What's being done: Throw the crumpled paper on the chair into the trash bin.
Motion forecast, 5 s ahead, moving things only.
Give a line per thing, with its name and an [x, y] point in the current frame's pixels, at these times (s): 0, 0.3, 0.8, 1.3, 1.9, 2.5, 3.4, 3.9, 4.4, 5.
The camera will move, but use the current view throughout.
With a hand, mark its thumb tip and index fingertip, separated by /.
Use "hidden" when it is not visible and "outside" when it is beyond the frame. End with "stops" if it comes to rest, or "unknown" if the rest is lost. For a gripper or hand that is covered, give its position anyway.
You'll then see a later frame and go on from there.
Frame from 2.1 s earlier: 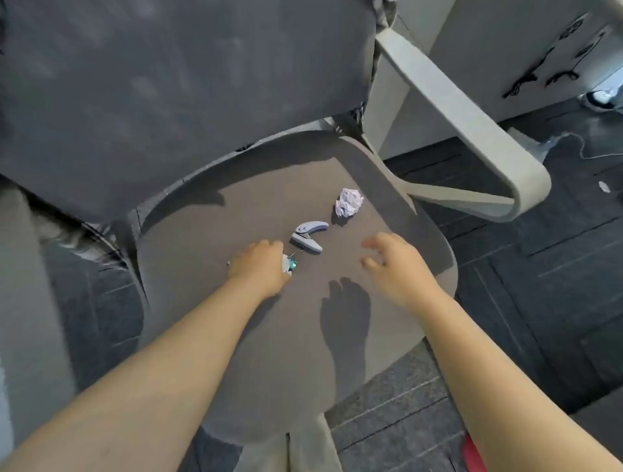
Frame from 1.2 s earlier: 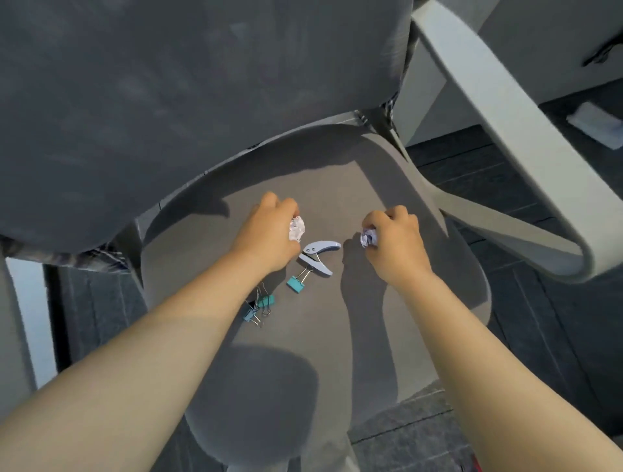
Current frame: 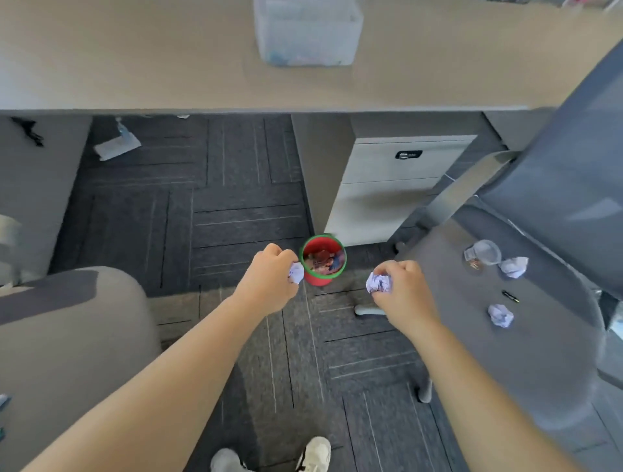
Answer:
crumpled white paper ball: [295, 272] [329, 265] [336, 221] [340, 224] hidden hidden hidden hidden hidden hidden
crumpled printed paper ball: [379, 282] [393, 277] [369, 236] hidden hidden hidden hidden hidden hidden hidden
crumpled white paper ball: [514, 267] [514, 267] [514, 267] [514, 267] [514, 267] [521, 270] [479, 248] [359, 252] hidden hidden
crumpled printed paper ball: [500, 315] [500, 315] [500, 315] [500, 315] [500, 315] [535, 313] [512, 257] [399, 256] [364, 231] hidden
left hand: [289, 278]/[292, 265] [328, 275]/[325, 271] [337, 226]/[333, 204] [339, 222]/[336, 217] [479, 264]/[478, 257] [521, 276]/[530, 265] [484, 250]/[486, 234] [360, 254]/[359, 239] [334, 239]/[324, 222] [410, 244]/[405, 237]
right hand: [379, 287]/[372, 274] [386, 283]/[384, 275] [361, 247]/[364, 240] [375, 239]/[376, 238] [509, 313]/[515, 301] [541, 314]/[537, 305] [514, 261]/[517, 251] [399, 259]/[398, 248] [361, 239]/[366, 220] [447, 264]/[446, 259]

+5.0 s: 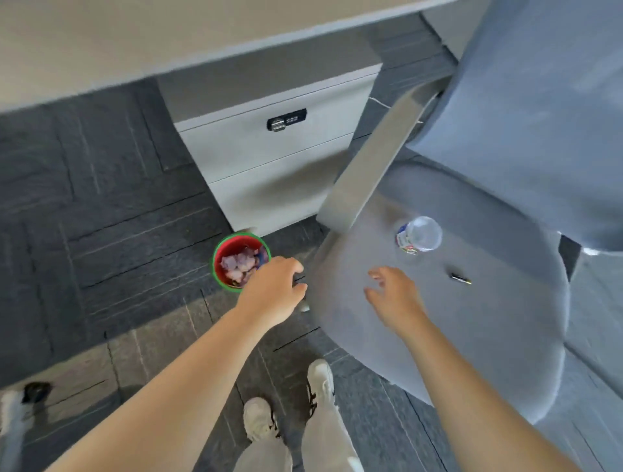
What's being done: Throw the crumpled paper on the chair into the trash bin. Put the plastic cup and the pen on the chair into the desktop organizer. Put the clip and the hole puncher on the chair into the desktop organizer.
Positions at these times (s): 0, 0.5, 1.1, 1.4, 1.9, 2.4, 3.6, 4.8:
clear plastic cup: [420, 236] [420, 236] [445, 230] [473, 168] outside outside outside outside
short black pen: [461, 279] [461, 279] [479, 262] [531, 192] outside outside outside hidden
left hand: [304, 280]/[301, 262] [430, 263]/[426, 237] [452, 244]/[450, 208] [491, 189]/[486, 130] outside outside unknown
right hand: [367, 289]/[368, 273] [474, 292]/[471, 275] [484, 261]/[481, 260] [533, 190]/[523, 188] outside/[335, 10] outside unknown

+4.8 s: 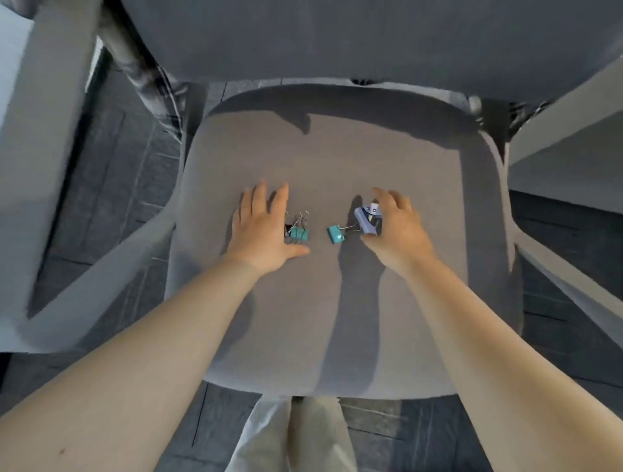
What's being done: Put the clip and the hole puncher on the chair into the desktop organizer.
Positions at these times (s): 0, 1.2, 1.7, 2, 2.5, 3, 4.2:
teal and blue binder clips: [297, 231] [314, 205] outside hidden hidden hidden hidden
lavender hole puncher: [368, 218] [399, 231] outside hidden hidden hidden hidden
left hand: [307, 246]/[281, 176] [312, 215]/[307, 203] outside unknown
right hand: [368, 231]/[373, 189] [391, 241]/[402, 207] outside unknown

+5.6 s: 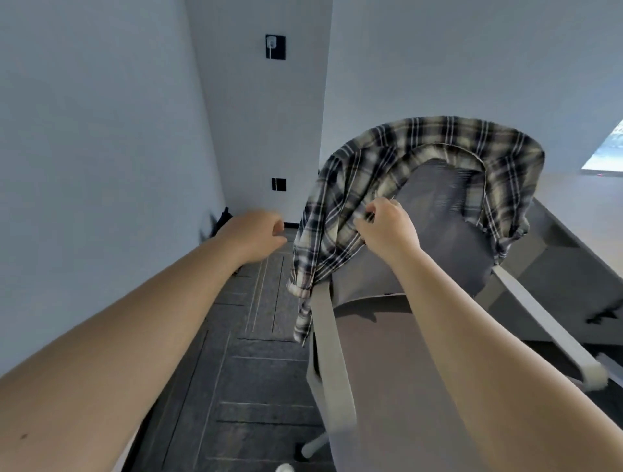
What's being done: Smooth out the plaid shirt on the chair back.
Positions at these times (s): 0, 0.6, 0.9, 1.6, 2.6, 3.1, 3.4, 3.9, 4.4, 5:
black and white plaid shirt: [409, 165] [421, 209] [413, 252] [385, 305] [393, 309] [399, 319] [429, 344] [543, 375] outside outside
gray office chair with dark backrest: [414, 297] [420, 283] [405, 297] [363, 295] [368, 302] [378, 315] [409, 343] [521, 374] outside outside
left hand: [285, 236]/[280, 228] [306, 144]/[308, 141] [316, 139]/[321, 138] [326, 153]/[353, 118] [359, 191]/[387, 166] [393, 206]/[430, 180] [439, 239]/[489, 208] [581, 269]/[616, 234] outside outside
right hand: [359, 215]/[365, 207] [347, 132]/[393, 127] [353, 144]/[390, 133] [336, 160]/[368, 161] [351, 199]/[355, 200] [384, 220]/[398, 236] [465, 290]/[517, 296] outside outside outside

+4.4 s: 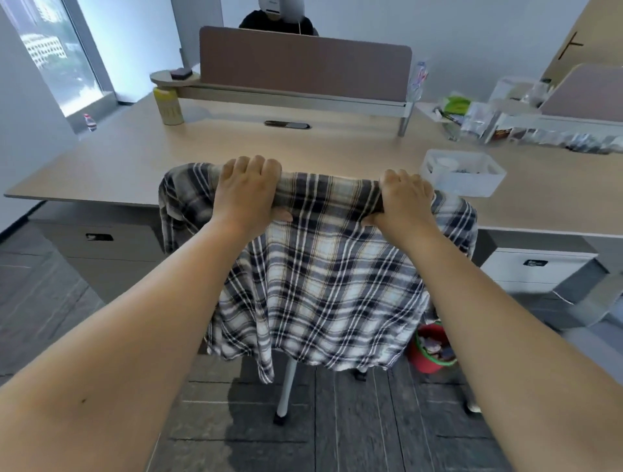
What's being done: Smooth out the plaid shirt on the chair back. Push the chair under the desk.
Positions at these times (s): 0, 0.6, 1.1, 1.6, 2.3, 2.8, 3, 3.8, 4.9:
black and white plaid shirt: [316, 268] [319, 242] [303, 241] [348, 243] stops
gray office chair with dark backrest: [316, 282] [320, 243] [310, 251] outside stops
light gray mesh office chair: [599, 326] [599, 326] [599, 326] [599, 326] [599, 326] outside outside outside outside
left hand: [292, 211]/[270, 171] [308, 177]/[290, 144] [406, 187]/[401, 165] outside outside outside outside outside outside
right hand: [361, 215]/[380, 191] [367, 177]/[378, 151] [461, 212]/[465, 205] outside outside outside outside outside outside

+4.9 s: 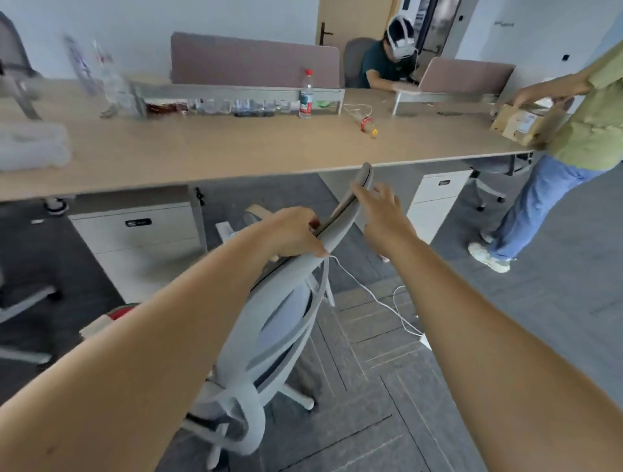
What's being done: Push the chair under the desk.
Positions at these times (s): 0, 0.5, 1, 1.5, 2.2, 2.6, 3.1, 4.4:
light gray mesh office chair: [277, 311] [303, 287] [340, 289] [401, 308] [475, 299] [454, 260] [416, 213] [350, 167]
left hand: [331, 251]/[317, 232] [327, 239]/[323, 228] [347, 254]/[316, 251] [407, 272]/[378, 264] [482, 262]/[454, 242] [458, 225]/[434, 207] [418, 177]/[399, 166] [340, 137]/[324, 124]
right hand: [381, 222]/[352, 176] [354, 208]/[347, 186] [365, 239]/[366, 215] [430, 257]/[423, 226] [518, 256]/[517, 223] [492, 220]/[490, 195] [444, 177]/[445, 158] [367, 135]/[368, 120]

